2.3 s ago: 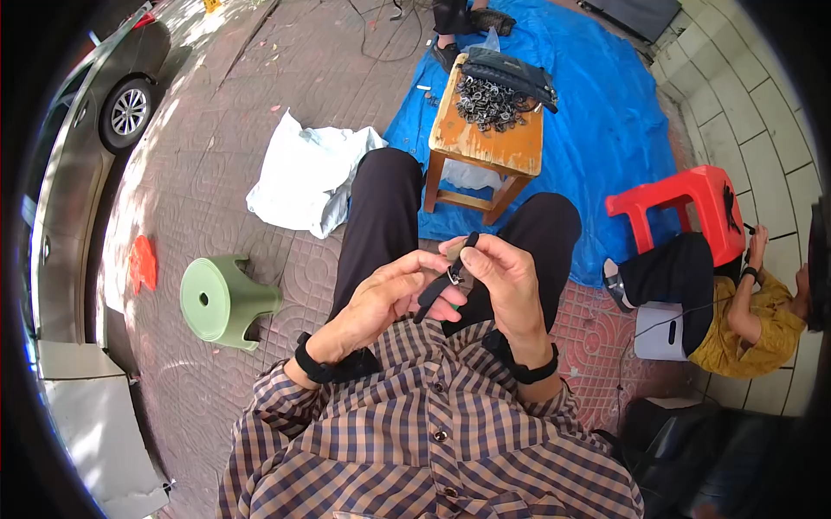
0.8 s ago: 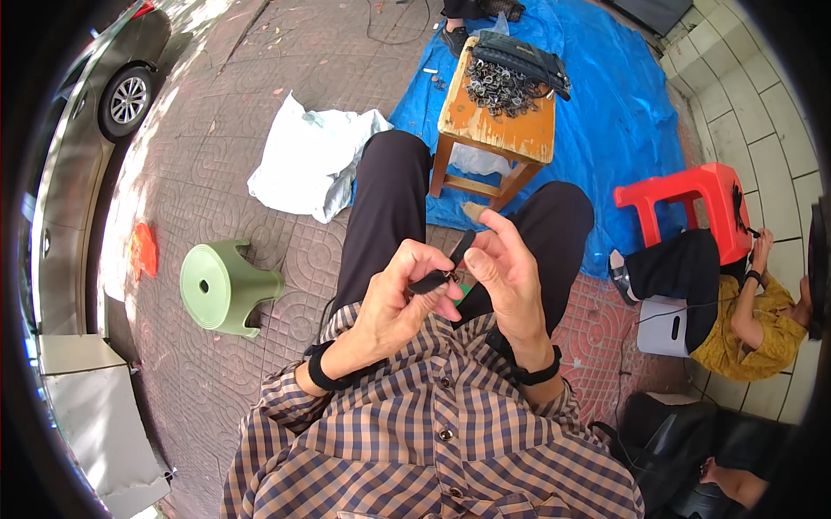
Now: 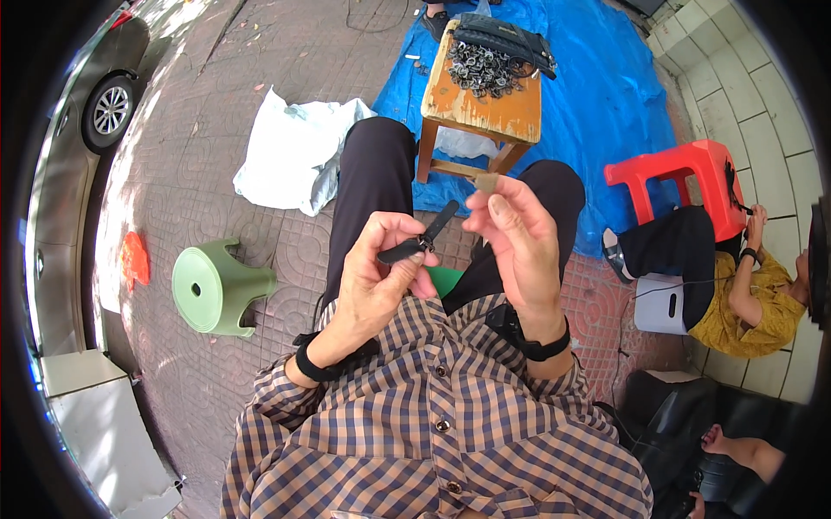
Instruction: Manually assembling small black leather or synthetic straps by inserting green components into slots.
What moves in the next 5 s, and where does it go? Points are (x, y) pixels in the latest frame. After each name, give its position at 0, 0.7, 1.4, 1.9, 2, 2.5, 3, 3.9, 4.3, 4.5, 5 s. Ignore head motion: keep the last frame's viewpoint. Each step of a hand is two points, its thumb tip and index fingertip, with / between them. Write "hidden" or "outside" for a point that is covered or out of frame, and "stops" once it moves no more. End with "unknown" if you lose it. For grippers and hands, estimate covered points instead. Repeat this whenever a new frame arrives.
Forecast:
black strap with metal buckle: (423, 240) (439, 253) (499, 239) (492, 290) (491, 290) (451, 231) (466, 249) (476, 267) (479, 262) (472, 264) (467, 270)
left hand: (418, 255)/(419, 228) (436, 264)/(441, 236) (510, 236)/(516, 222) (525, 253)/(534, 252) (522, 256)/(531, 253) (447, 243)/(439, 220) (449, 258)/(449, 244) (469, 279)/(477, 293) (466, 279)/(467, 247) (484, 285)/(469, 251) (475, 285)/(459, 268)
right hand: (499, 199)/(483, 185) (510, 163)/(510, 137) (591, 97)/(575, 64) (518, 133)/(513, 120) (516, 136)/(510, 125) (512, 246)/(512, 228) (482, 249)/(495, 230) (491, 247)/(489, 228) (493, 251)/(491, 238) (486, 251)/(488, 239) (485, 266)/(490, 255)

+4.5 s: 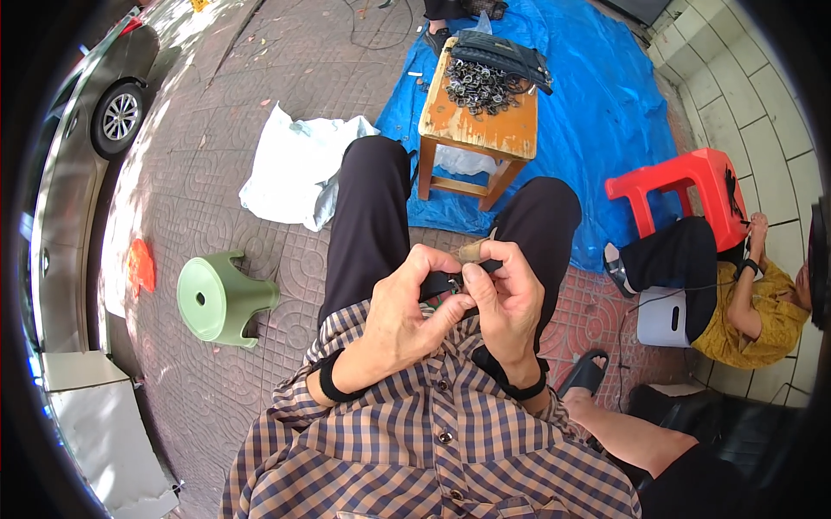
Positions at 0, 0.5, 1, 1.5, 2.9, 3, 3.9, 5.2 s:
black strap with metal buckle: (456, 279) (450, 285) (452, 298) (444, 285) (446, 291) (446, 294) (436, 290) (419, 268)
left hand: (468, 300)/(453, 266) (460, 300)/(445, 283) (464, 312)/(453, 292) (454, 301)/(438, 275) (443, 298)/(438, 289) (443, 298)/(439, 288) (427, 299)/(428, 289) (416, 267)/(414, 261)
right hand: (469, 266)/(472, 254) (467, 281)/(471, 270) (473, 286)/(468, 265) (469, 267)/(463, 250) (457, 278)/(457, 251) (459, 278)/(458, 251) (447, 283)/(450, 261) (434, 272)/(438, 258)

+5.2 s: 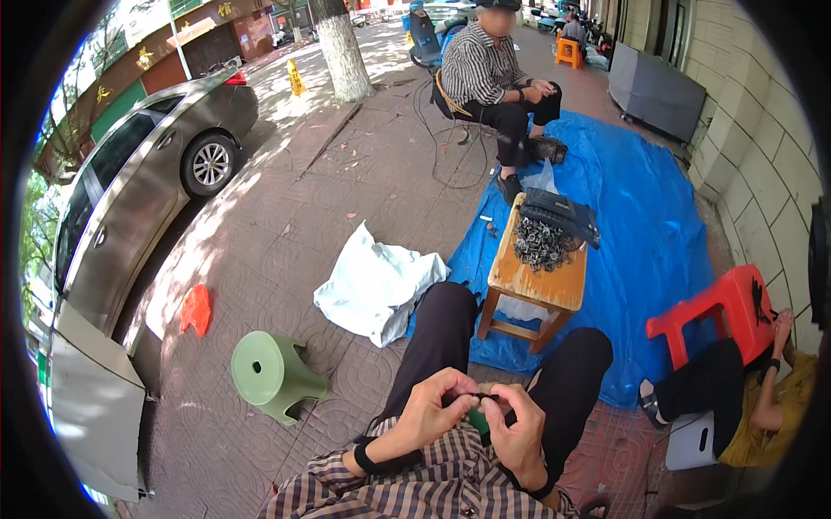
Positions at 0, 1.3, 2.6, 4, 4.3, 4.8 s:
black strap with metal buckle: (475, 397) (489, 433) (476, 409) (489, 408) (479, 412) (488, 398)
left hand: (473, 397)/(472, 392) (478, 428)/(478, 420) (466, 417)/(469, 424) (478, 425)/(480, 432) (471, 418)/(476, 425) (481, 408)/(485, 410)
right hand: (487, 402)/(491, 391) (491, 409)/(474, 390) (491, 387)/(494, 371) (501, 411)/(505, 400) (499, 407)/(496, 394) (507, 408)/(513, 390)

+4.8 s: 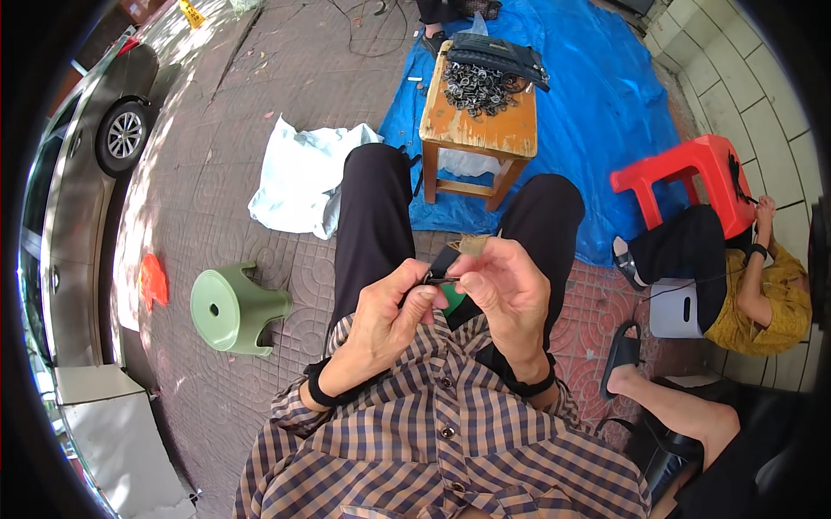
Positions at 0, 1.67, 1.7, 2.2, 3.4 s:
black strap with metal buckle: (439, 270) (433, 272) (433, 270) (429, 270) (420, 282)
left hand: (434, 284)/(441, 285) (421, 284)/(431, 281) (421, 282)/(430, 279) (422, 280)/(426, 271) (423, 291)/(430, 279)
right hand: (466, 281)/(469, 254) (446, 272)/(447, 254) (444, 274)/(445, 253) (431, 281)/(434, 253) (437, 275)/(431, 259)

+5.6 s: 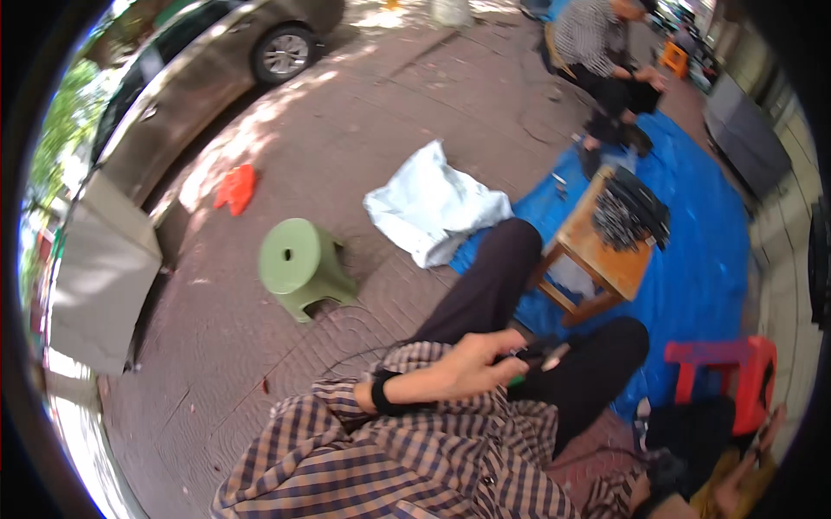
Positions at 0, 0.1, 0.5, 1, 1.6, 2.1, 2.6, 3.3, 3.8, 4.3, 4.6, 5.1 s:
black strap with metal buckle: (530, 350) (523, 342) (544, 368) (541, 354) (535, 354) (541, 349) (535, 351) (539, 379) (541, 362) (538, 360) (553, 361) (547, 361)
left hand: (524, 369)/(527, 362) (517, 360)/(527, 352) (533, 372)/(530, 373) (524, 362)/(530, 361) (522, 358)/(532, 352) (528, 351)/(533, 351) (532, 358)/(533, 351) (525, 377)/(543, 370) (519, 359)/(534, 352) (533, 377)/(535, 356) (539, 381)/(543, 373) (531, 364)/(535, 355)

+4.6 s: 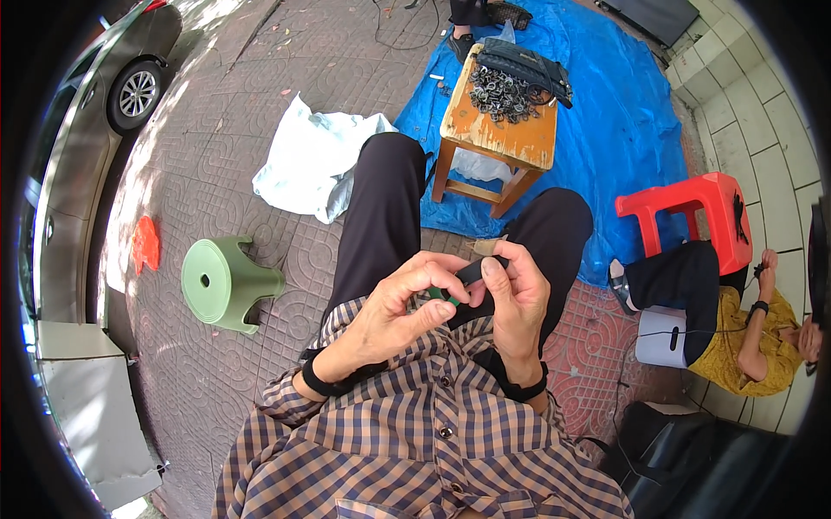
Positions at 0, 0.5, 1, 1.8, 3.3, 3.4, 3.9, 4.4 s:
black strap with metal buckle: (465, 276) (457, 280) (451, 281) (449, 291) (442, 275) (444, 274) (437, 293) (456, 290)
left hand: (453, 307)/(458, 295) (434, 292)/(438, 279) (443, 297)/(436, 271) (447, 313)/(439, 302) (434, 280)/(426, 280) (438, 283)/(429, 284) (447, 305)/(442, 298) (451, 314)/(445, 306)
right hand: (487, 262)/(482, 251) (476, 268)/(471, 258) (465, 273)/(460, 262) (459, 279)/(467, 271) (444, 289)/(451, 264) (444, 287)/(451, 261) (439, 297)/(436, 270) (471, 277)/(473, 264)

